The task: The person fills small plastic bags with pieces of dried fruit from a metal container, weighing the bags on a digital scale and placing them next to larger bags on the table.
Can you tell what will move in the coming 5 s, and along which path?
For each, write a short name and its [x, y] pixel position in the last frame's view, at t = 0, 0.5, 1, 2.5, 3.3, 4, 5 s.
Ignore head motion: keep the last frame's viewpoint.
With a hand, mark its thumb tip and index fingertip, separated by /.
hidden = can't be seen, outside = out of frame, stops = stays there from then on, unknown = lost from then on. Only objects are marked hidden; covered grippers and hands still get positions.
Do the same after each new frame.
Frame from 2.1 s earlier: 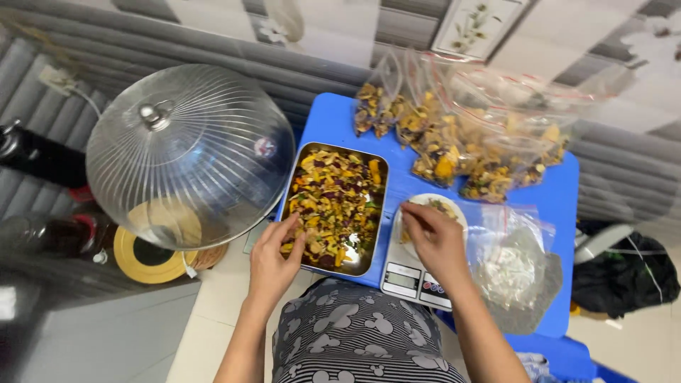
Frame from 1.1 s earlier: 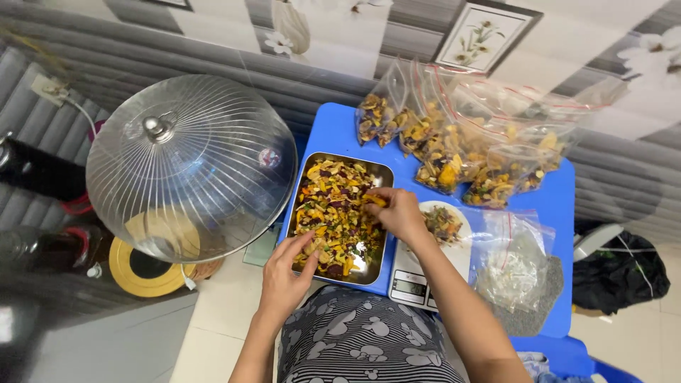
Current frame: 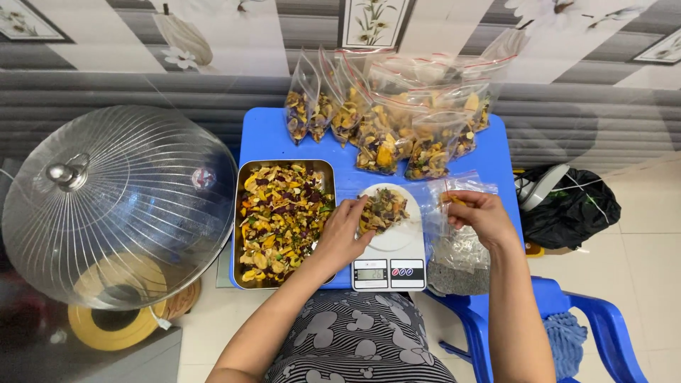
small zip bag of dried fruit: [393, 210] [400, 209] [396, 212] [390, 216] [385, 207] [349, 133] [362, 141]
left hand: [371, 234]/[366, 198] [369, 232]/[364, 200] [342, 235]/[336, 205] [283, 258]/[280, 244] [285, 256]/[284, 239] [269, 261]/[268, 244] [300, 255]/[299, 241]
right hand: [449, 208]/[450, 196] [436, 208]/[430, 199] [449, 209]/[443, 198] [323, 263]/[290, 233] [428, 207]/[428, 206] [352, 114]/[351, 112] [470, 206]/[462, 186]

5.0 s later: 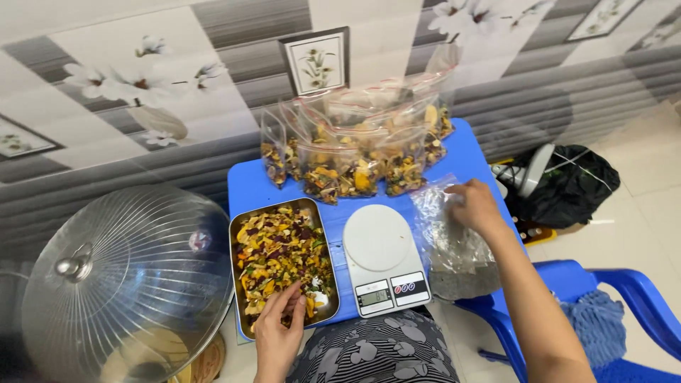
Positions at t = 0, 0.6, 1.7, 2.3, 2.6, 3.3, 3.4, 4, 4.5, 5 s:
empty clear zip bag: [447, 221] [445, 219] [448, 222] [469, 248] [490, 242] [586, 219] [559, 203] [406, 213] [380, 183] [397, 196]
left hand: [303, 300]/[300, 287] [310, 305]/[306, 288] [345, 287]/[347, 270] [408, 282]/[418, 267] [427, 248]/[435, 226] [455, 257]/[471, 237] [481, 252]/[486, 244] [424, 242]/[421, 223] [408, 231]/[405, 203] [450, 244]/[443, 211]
right hand: [460, 210]/[448, 193] [448, 214]/[445, 177] [465, 212]/[463, 204] [514, 257]/[518, 248] [531, 242]/[525, 248] [638, 239]/[648, 239] [580, 232]/[589, 221] [453, 255]/[443, 229] [414, 216]/[398, 189] [435, 188]/[384, 183]

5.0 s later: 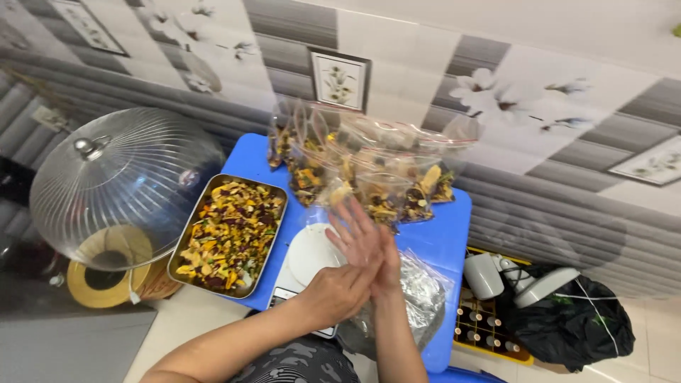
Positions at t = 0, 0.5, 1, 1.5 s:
empty clear zip bag: [349, 218] [303, 238] [195, 227] [149, 250]
left hand: [368, 286]/[377, 253] [323, 259]/[334, 221] [202, 240]/[167, 192] [166, 266]/[132, 217]
right hand: [380, 230]/[348, 202] [337, 240]/[302, 230] [306, 234]/[298, 223] [211, 288]/[202, 266]

